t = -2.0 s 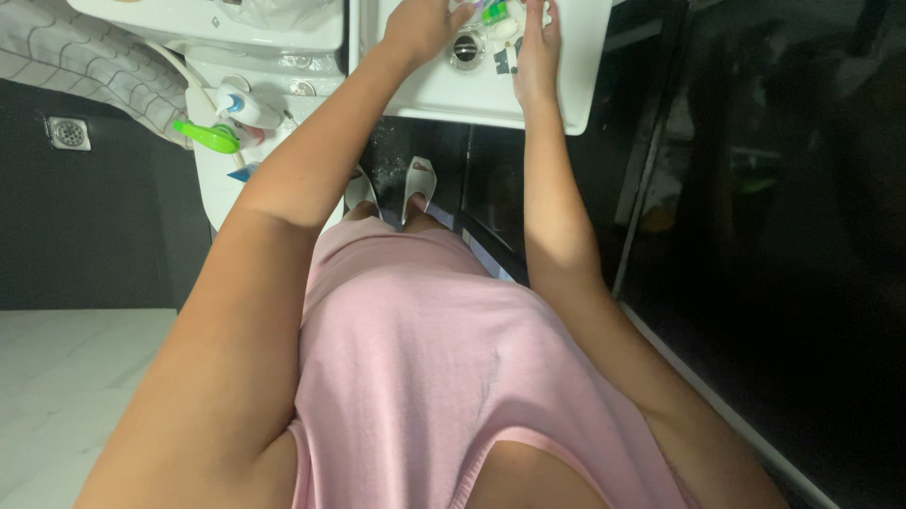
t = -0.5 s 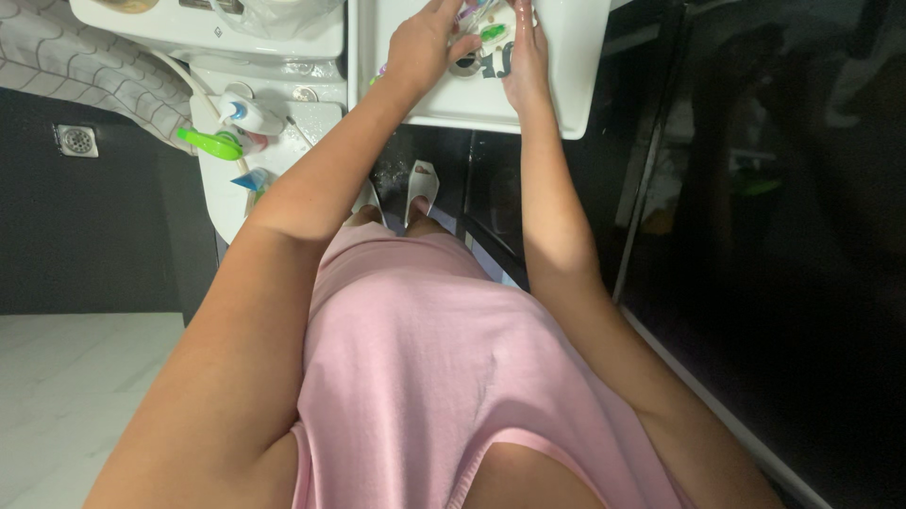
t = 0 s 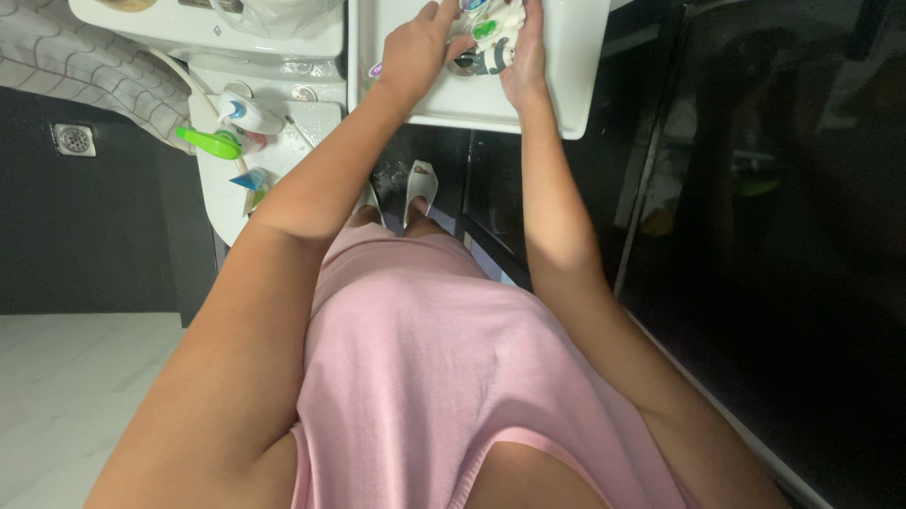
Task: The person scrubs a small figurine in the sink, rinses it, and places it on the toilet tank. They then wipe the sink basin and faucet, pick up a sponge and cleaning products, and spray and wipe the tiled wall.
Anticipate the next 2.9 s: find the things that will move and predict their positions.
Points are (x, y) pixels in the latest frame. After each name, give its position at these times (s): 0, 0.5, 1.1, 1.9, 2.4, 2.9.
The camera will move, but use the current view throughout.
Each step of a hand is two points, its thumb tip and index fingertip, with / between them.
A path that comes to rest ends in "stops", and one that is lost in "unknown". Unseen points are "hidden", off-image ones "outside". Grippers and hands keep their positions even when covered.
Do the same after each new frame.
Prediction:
figurine toothbrush holder with brushes: (493, 37) (458, 12) (508, 18) (555, 15) (549, 18) (491, 41)
left hand: (471, 40)/(455, 5) (453, 32)/outside (484, 57)/outside unknown
right hand: (532, 8)/outside (461, 2)/outside (490, 26)/outside (529, 32)/outside (521, 37)/outside (477, 58)/(517, 5)

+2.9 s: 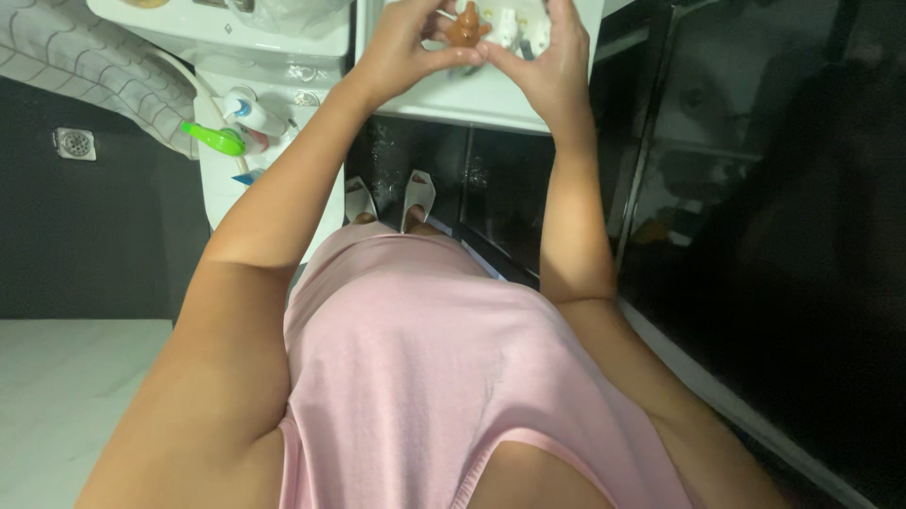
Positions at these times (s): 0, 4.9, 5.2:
right hand: (482, 47)/outside (262, 145)/(244, 127) (256, 183)/(235, 167)

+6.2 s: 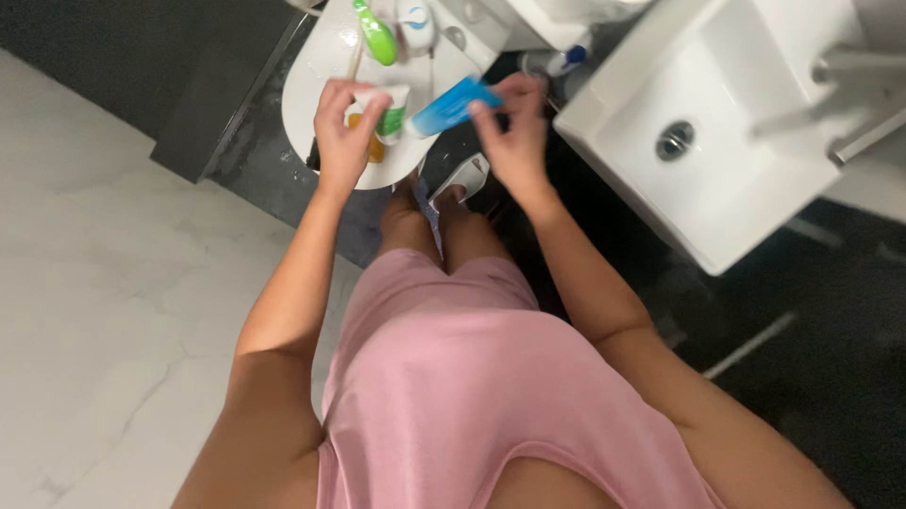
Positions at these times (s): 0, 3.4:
blue tube: (453, 107) (776, 188)
left hand: (383, 96)/(375, 91) (801, 169)/(809, 158)
right hand: (477, 104)/(499, 83) (823, 153)/(833, 153)

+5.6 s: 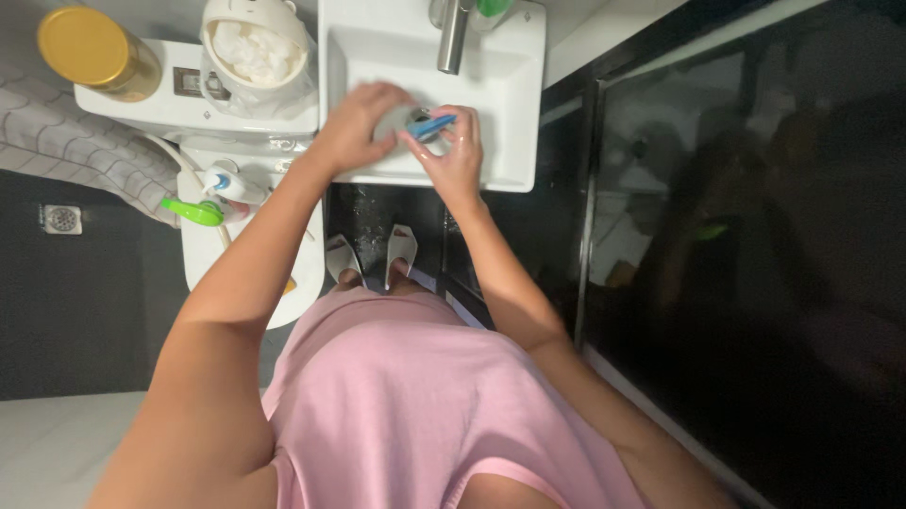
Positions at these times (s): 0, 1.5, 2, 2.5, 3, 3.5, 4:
right hand: (402, 131)/(436, 106) (468, 80)/(490, 63) (363, 134)/(360, 108) (337, 162)/(313, 147) (261, 219)/(243, 207) (227, 202)/(200, 176) (234, 199)/(222, 194)

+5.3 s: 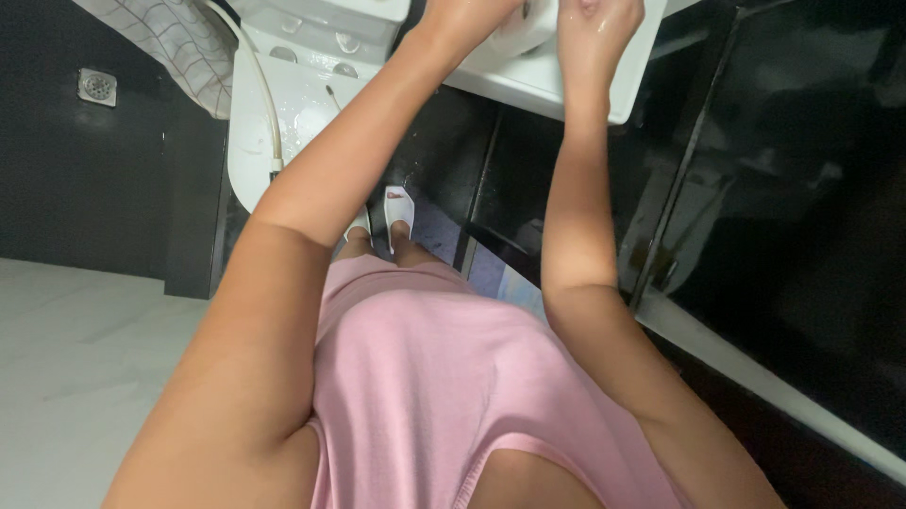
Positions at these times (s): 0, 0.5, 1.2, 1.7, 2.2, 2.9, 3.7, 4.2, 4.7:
white pump bottle with blue collar: (527, 28) (527, 43) (557, 34) stops
orange sponge: (307, 182) (307, 182) (307, 182) (311, 175) (320, 168) (329, 96) (525, 76) (444, 69) (334, 92)
white toothbrush with dark bristles: (334, 98) (334, 98) (334, 98) (334, 98) (335, 102) (339, 60) (580, 60) (530, 64) (530, 64)
right hand: outside/(587, 14) outside/(585, 12) (342, 120)/(336, 102) (346, 143)/(346, 123) (355, 142)/(353, 130) (367, 92)/(360, 71) (593, 42)/(594, 51) (564, 68)/(571, 50) (346, 98)/(343, 56)

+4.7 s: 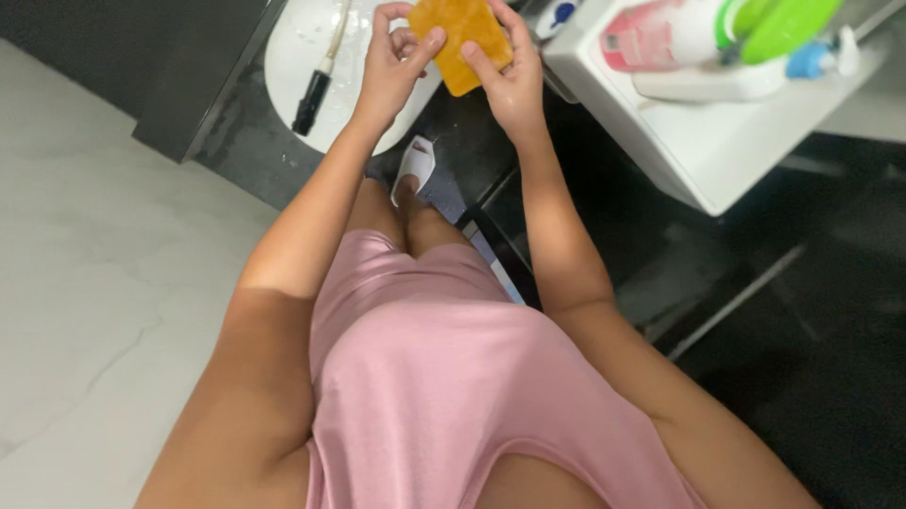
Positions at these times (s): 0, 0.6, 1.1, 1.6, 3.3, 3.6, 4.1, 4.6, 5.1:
orange sponge: (460, 35) (384, 32) outside outside outside outside outside outside outside
black bidet sprayer with hose: (311, 102) (317, 94) (317, 60) outside hidden hidden hidden hidden hidden
white bottle with red cap: (574, 45) (574, 45) (574, 45) (574, 45) (574, 45) (574, 45) (574, 45) (565, 50) (556, 54)
left hand: (438, 40)/(414, 16) (323, 101)/(315, 79) (325, 87)/(309, 51) outside outside outside (406, 4)/outside outside (419, 26)/(422, 0)
right hand: (469, 48)/(491, 0) (396, 51)/(420, 16) (384, 19)/outside outside outside outside (513, 53)/(532, 51) (586, 56)/(605, 74) (547, 61)/(566, 64)

